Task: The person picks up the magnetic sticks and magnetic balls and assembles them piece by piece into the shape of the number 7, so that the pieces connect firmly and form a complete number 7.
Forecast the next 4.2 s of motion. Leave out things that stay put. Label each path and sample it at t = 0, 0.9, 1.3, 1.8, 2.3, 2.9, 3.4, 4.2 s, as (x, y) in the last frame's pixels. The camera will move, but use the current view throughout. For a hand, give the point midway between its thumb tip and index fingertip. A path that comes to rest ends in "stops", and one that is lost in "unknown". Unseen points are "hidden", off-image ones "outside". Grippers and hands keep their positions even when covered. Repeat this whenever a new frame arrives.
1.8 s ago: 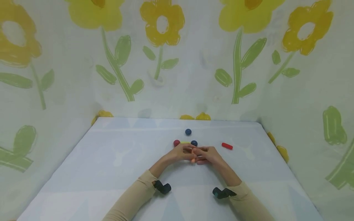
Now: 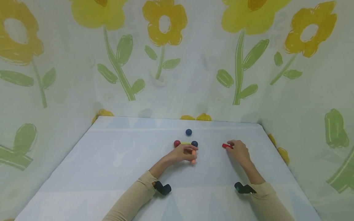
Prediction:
red magnetic stick: (227, 146) (226, 146) (221, 147) (213, 150) (208, 153) (203, 159) (201, 163) (198, 169)
right hand: (228, 147) (226, 148) (220, 149) (212, 152) (207, 155) (201, 159) (198, 163) (196, 170)

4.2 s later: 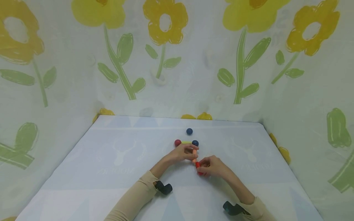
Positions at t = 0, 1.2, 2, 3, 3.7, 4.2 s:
right hand: (197, 169) (194, 170) (193, 169) (193, 167) (193, 162) (191, 161)

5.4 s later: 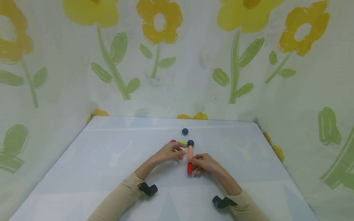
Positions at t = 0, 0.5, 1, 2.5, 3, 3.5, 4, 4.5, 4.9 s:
dark blue magnetic ball: (185, 131) (185, 131) (185, 131) (185, 131) (185, 131) (185, 130) (183, 130) (181, 133) (180, 140)
left hand: (185, 151) (180, 137) (180, 128) (185, 131) (185, 132) (185, 131) (182, 131) (181, 134) (180, 141)

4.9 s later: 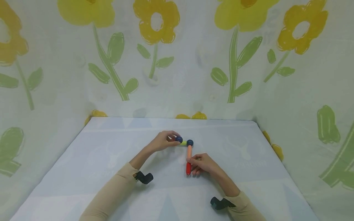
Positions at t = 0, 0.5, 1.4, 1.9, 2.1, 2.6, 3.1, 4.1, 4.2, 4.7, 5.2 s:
red magnetic stick: (188, 169) (188, 169) (188, 169) (188, 169) (188, 169) (188, 169) (188, 169) (188, 161) stops
dark blue magnetic ball: (179, 140) (178, 149) (180, 164) (183, 173) (185, 175) (188, 178) (188, 176) (187, 171) stops
left hand: (179, 141) (178, 151) (180, 167) (183, 175) (184, 178) (187, 180) (187, 179) (187, 173) (187, 172) (184, 169) (177, 166)

